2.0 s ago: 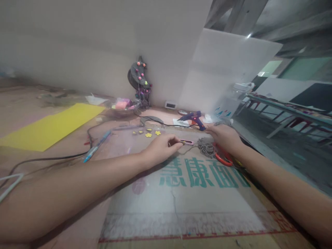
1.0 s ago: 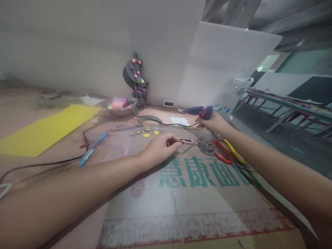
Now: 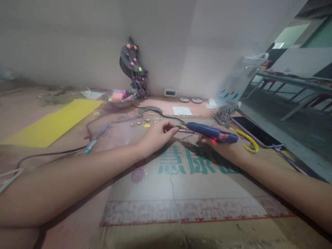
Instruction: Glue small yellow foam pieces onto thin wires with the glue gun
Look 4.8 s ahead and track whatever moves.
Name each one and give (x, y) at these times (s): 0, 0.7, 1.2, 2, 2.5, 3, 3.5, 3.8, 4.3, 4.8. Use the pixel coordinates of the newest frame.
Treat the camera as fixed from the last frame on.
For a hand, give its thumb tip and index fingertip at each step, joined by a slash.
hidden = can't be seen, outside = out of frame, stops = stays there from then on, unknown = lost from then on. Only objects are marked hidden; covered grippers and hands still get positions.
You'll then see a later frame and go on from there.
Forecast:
right hand: (201, 138)/(201, 137) (200, 140)/(204, 140) (199, 140)/(206, 141) stops

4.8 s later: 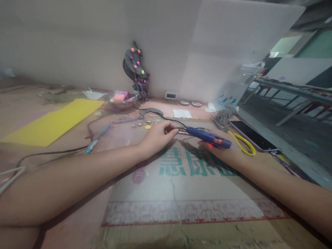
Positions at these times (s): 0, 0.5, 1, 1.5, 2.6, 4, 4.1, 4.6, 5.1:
blue hot glue gun: (208, 137) (212, 131) (221, 119) (199, 102) (199, 107) stops
left hand: (178, 130)/(177, 133) (179, 132)/(178, 135) (180, 133)/(178, 137) (179, 134)/(178, 136) (180, 134)/(179, 136) (181, 135)/(179, 138) stops
right hand: (199, 142)/(207, 143) (204, 136)/(204, 135) (214, 128)/(212, 120) (196, 107)/(197, 107) (184, 134)/(182, 123) (189, 133)/(186, 134) (190, 132)/(186, 132) (189, 132)/(187, 134) (186, 136)/(183, 138)

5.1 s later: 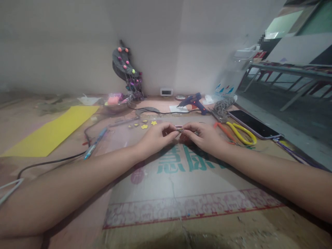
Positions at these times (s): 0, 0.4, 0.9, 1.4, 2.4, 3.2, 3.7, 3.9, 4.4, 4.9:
right hand: (183, 131)/(180, 133) (183, 131)/(180, 134) (184, 129)/(184, 129) (184, 128)/(184, 130) (180, 128)/(182, 130) (181, 129)/(175, 126) (180, 129)/(178, 129) (179, 130)/(180, 131) stops

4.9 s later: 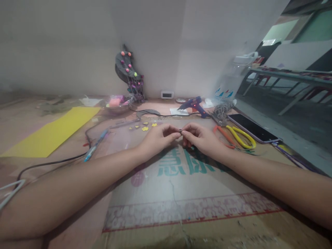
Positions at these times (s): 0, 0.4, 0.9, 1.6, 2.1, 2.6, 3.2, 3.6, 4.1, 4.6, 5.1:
right hand: (181, 132)/(182, 134) (180, 133)/(181, 137) (180, 133)/(182, 136) (181, 131)/(181, 134) (182, 130)/(180, 134) (190, 122)/(185, 125) (186, 128)/(186, 131) (182, 131)/(181, 134) (181, 133)/(182, 136) stops

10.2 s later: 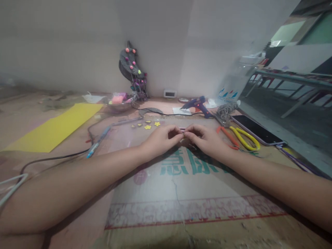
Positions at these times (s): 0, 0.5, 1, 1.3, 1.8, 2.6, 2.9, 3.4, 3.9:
left hand: (183, 135)/(182, 139) (183, 136)/(182, 140) (183, 136)/(182, 139) (183, 136)/(182, 140) (182, 133)/(181, 137) (182, 135)/(182, 138) (181, 134)/(181, 137) (180, 130)/(179, 133) (173, 121)/(172, 124)
right hand: (185, 133)/(184, 136) (185, 133)/(184, 136) (184, 133)/(184, 137) (184, 133)/(185, 139) (185, 133)/(184, 137) (184, 133)/(184, 137) (184, 134)/(183, 137) (185, 135)/(184, 139) (223, 105)/(219, 108)

